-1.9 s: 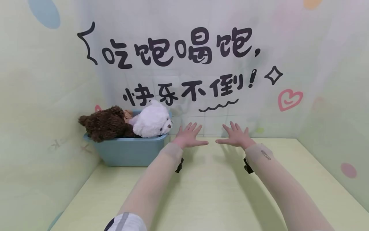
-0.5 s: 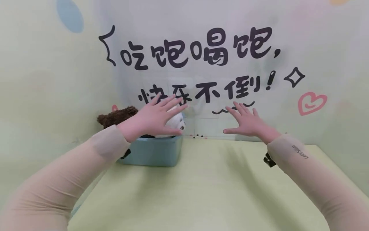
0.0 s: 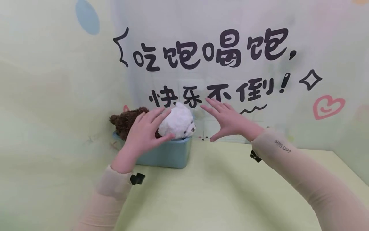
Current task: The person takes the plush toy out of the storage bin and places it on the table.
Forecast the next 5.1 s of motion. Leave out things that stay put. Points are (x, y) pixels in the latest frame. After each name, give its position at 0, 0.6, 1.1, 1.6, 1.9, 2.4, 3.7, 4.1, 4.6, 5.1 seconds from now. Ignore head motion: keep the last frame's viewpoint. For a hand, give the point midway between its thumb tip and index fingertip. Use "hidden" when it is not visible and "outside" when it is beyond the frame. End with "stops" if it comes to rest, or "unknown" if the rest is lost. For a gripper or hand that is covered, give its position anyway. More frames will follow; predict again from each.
white teddy bear in blue shirt: (178, 126) (178, 126) (178, 126) (172, 125) (172, 125) (172, 125) (175, 116) (173, 114) (173, 109) (173, 104)
left hand: (167, 124) (160, 141) (163, 143) (166, 143) (166, 143) (167, 146) (166, 143) stops
right hand: (201, 124) (180, 126) (179, 126) (174, 125) (174, 123) (175, 118) (180, 106) (180, 105) (179, 97) (179, 91)

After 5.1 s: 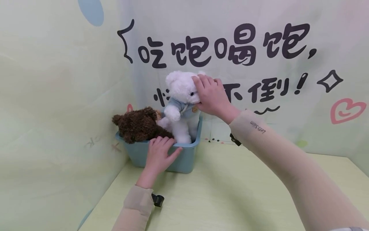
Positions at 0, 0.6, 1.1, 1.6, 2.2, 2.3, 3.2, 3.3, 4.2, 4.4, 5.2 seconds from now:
white teddy bear in blue shirt: (184, 105) (185, 100) (187, 90) (193, 87) (203, 84) (205, 84) (227, 83) (231, 83) (253, 84) (259, 85) (274, 98)
right hand: (190, 90) (191, 81) (194, 69) (197, 64) (207, 61) (209, 61) (232, 60) (236, 60) (261, 63) (266, 64) (283, 78)

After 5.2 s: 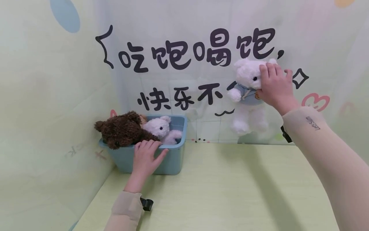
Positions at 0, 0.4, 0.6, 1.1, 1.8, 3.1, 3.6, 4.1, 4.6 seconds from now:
white teddy bear in blue shirt: (250, 96) (255, 102) (257, 105) (256, 113) (256, 126) (249, 138) (251, 139) stops
right hand: (256, 77) (260, 85) (261, 90) (258, 99) (257, 112) (249, 126) (250, 124) (251, 124) (254, 117)

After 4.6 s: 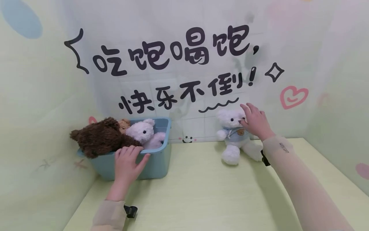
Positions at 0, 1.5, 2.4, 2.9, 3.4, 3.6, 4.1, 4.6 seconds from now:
dark brown teddy bear: (103, 138) (103, 138) (103, 138) (103, 137) (118, 133) stops
right hand: (236, 112) (142, 109) (98, 133) (93, 140) (109, 131) (107, 129) stops

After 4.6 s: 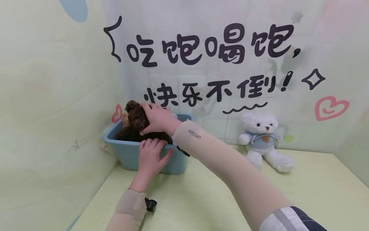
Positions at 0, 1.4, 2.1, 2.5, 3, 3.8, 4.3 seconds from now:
dark brown teddy bear: (140, 126) (153, 118) (161, 113) (168, 104) (171, 104) (180, 96) (201, 94)
right hand: (135, 118) (148, 100) (153, 91) (162, 82) (166, 80) (177, 68) (195, 63)

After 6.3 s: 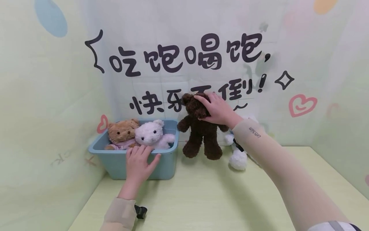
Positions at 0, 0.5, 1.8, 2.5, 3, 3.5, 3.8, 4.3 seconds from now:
dark brown teddy bear: (203, 126) (203, 133) (201, 141) stops
right hand: (192, 108) (191, 116) (193, 128) (193, 126) (194, 127) (194, 127) (194, 127) (194, 131)

